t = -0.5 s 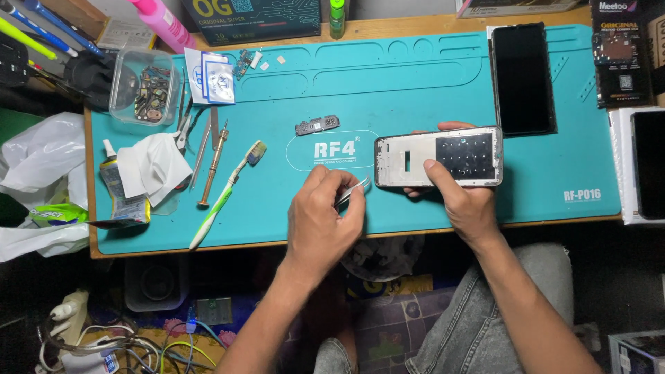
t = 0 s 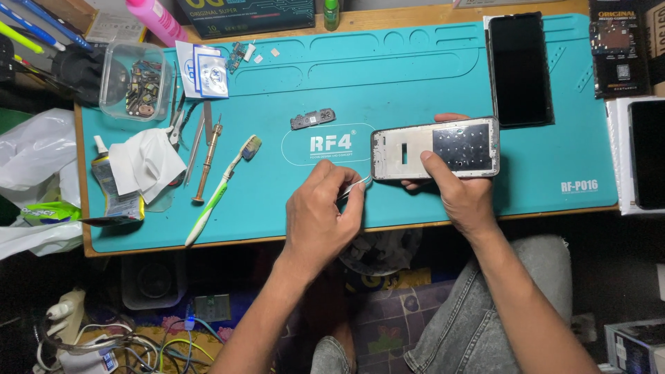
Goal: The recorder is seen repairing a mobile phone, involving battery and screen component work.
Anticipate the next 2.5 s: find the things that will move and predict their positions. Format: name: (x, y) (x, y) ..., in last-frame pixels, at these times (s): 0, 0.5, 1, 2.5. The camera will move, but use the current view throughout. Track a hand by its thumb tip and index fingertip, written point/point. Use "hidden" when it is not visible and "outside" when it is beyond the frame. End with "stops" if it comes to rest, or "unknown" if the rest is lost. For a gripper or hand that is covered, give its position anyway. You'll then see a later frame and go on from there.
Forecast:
metal tweezers: (353, 187) (355, 187) (357, 180) (367, 165)
left hand: (359, 185)/(355, 185) (360, 185)/(356, 185) (363, 178)/(360, 176) (370, 169)/(365, 168)

